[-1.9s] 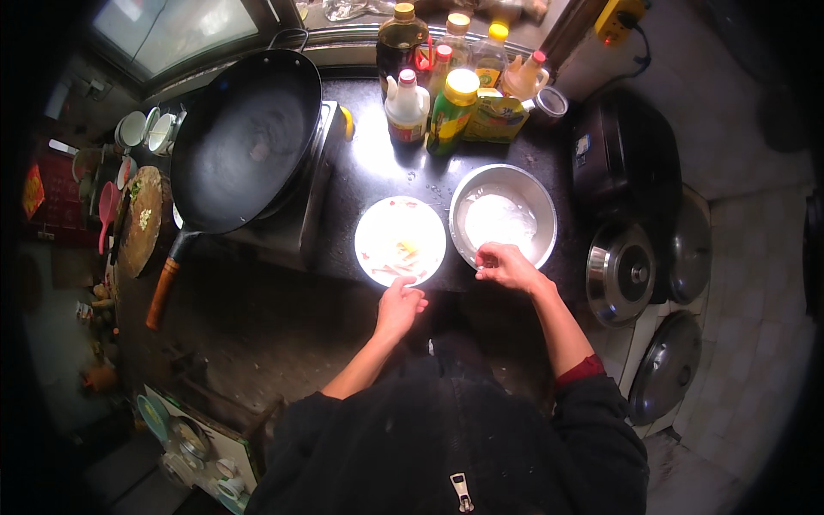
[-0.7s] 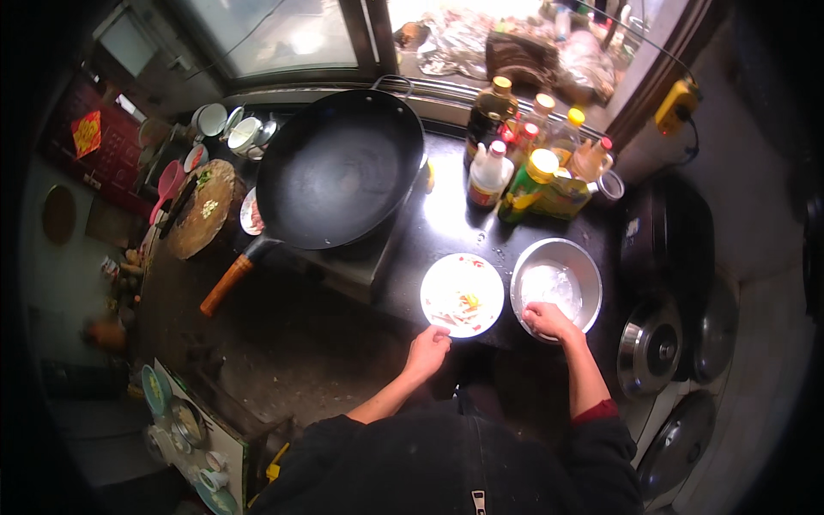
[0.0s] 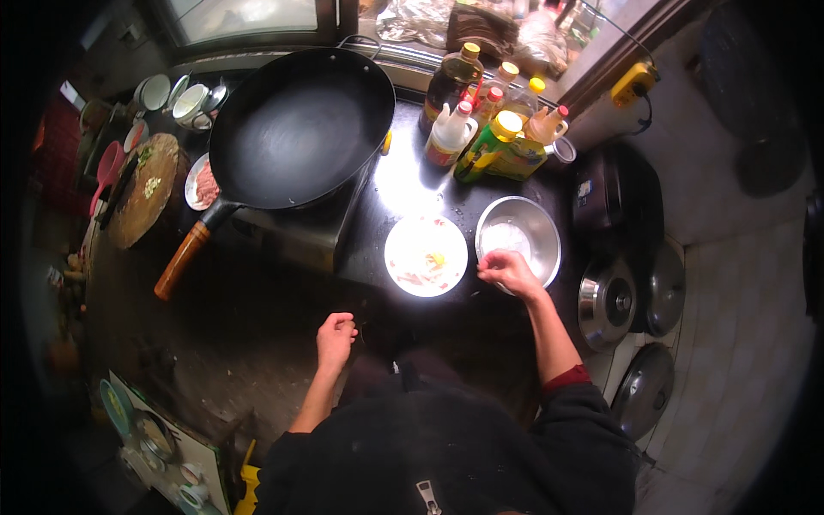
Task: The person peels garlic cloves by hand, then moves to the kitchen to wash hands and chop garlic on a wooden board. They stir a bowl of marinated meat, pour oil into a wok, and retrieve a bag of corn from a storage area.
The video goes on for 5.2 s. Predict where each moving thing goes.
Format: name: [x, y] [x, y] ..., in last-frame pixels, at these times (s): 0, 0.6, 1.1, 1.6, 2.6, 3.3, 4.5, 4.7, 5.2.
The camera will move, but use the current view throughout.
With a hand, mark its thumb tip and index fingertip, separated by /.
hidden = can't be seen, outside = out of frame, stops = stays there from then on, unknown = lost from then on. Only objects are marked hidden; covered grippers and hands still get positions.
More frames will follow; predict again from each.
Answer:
stainless steel oil pot with spout: [215, 99] [215, 99] [215, 99] [231, 113] [156, 98] [226, 99] [270, 80] [264, 70] [186, 97]
left hand: [351, 321]/[352, 317] [227, 328]/[227, 341] [180, 177]/[185, 180] [221, 124]/[226, 134] [148, 108]/[144, 138] [223, 76]/[211, 109] [259, 61]/[256, 89] [253, 51]/[255, 76] [184, 79]/[187, 105]
right hand: [482, 276]/[483, 270] [450, 247]/[445, 240] [406, 203]/[410, 184] [393, 255]/[396, 243] [387, 271]/[394, 266] [372, 273]/[377, 264] [391, 298]/[391, 293] [367, 296]/[367, 290] [310, 254]/[307, 250]

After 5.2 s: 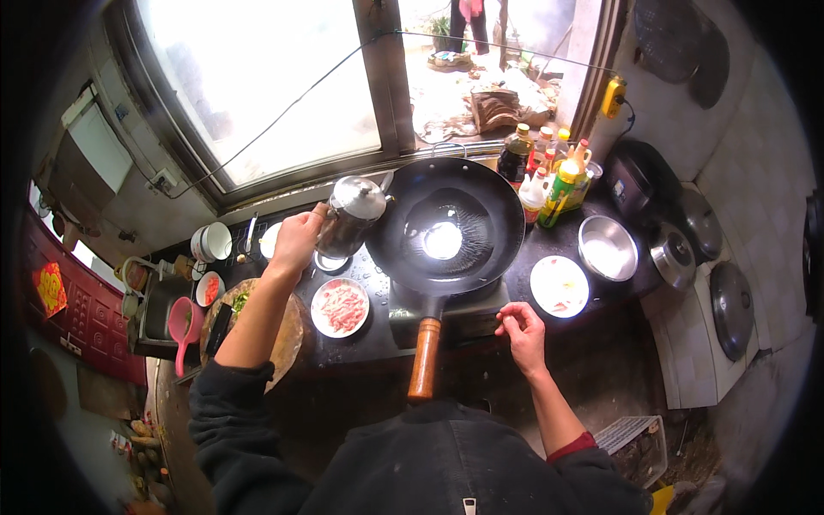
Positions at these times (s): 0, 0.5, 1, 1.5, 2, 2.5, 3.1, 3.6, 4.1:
stainless steel oil pot with spout: [350, 216] [336, 214] [314, 197] [335, 224] [339, 234] [321, 211] [327, 241] stops
left hand: [325, 204]/[327, 230] [295, 211]/[291, 241] [286, 221]/[293, 240] [300, 230]/[310, 247] [310, 231]/[309, 252] [279, 231]/[288, 248] [313, 255]/[322, 271] [307, 328]/[305, 335] [276, 466]/[286, 476]
right hand: [506, 315]/[502, 312] [496, 310]/[494, 307] [502, 326]/[500, 324] [466, 326]/[464, 320] [423, 330]/[419, 321] [485, 300]/[482, 291] [307, 294]/[379, 287] [345, 446]/[378, 437] [305, 464]/[307, 467]

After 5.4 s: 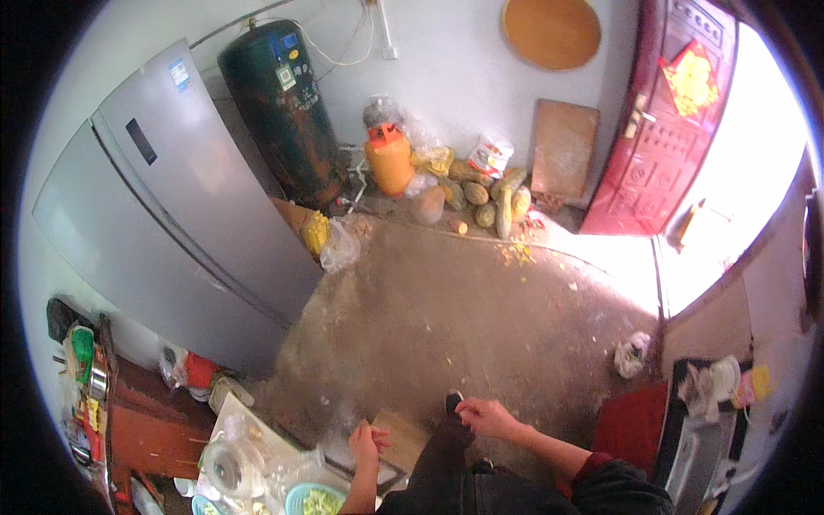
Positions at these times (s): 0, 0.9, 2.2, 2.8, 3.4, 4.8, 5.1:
left hand: [364, 422]/[378, 430] [366, 149]/[371, 161] [372, 117]/[374, 115] [388, 122]/[387, 123] [385, 124]/[387, 124] [374, 111]/[377, 111] [376, 111]/[380, 111]
right hand: [464, 412]/[461, 410] [407, 176]/[406, 177] [380, 117]/[379, 114] [388, 122]/[392, 117] [385, 122]/[386, 120] [379, 114]/[383, 114] [387, 111]/[390, 110]

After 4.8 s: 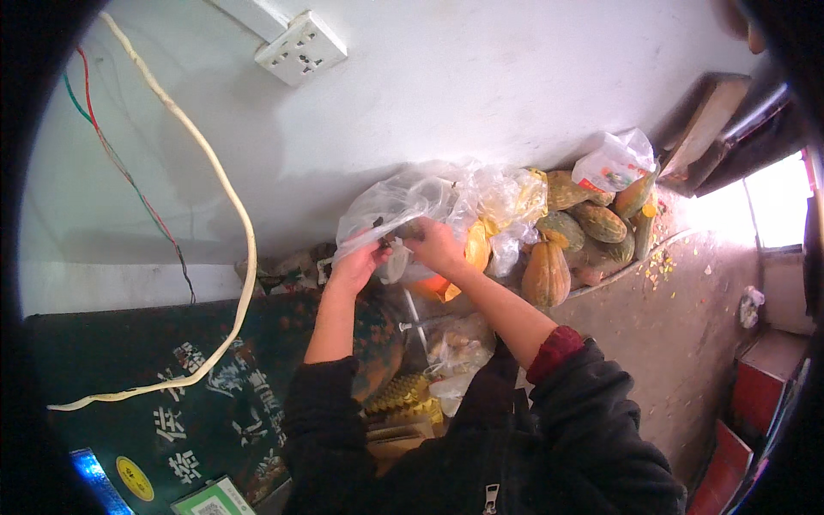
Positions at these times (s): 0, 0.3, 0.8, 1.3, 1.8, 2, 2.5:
small piece of ginger: hidden hidden [387, 248] [396, 241] [401, 245] [393, 241] [422, 266]
left hand: [379, 237]/[385, 227] [383, 229]/[387, 219] [376, 244]/[385, 233] [376, 235]/[389, 230] [386, 227]/[397, 227] [384, 226]/[396, 234] [428, 252]/[439, 254]
right hand: [405, 242]/[408, 227] [419, 222]/[419, 206] [413, 229]/[415, 227] [413, 222]/[414, 219] [408, 259]/[405, 235] [454, 263]/[453, 240] [593, 369]/[592, 372]

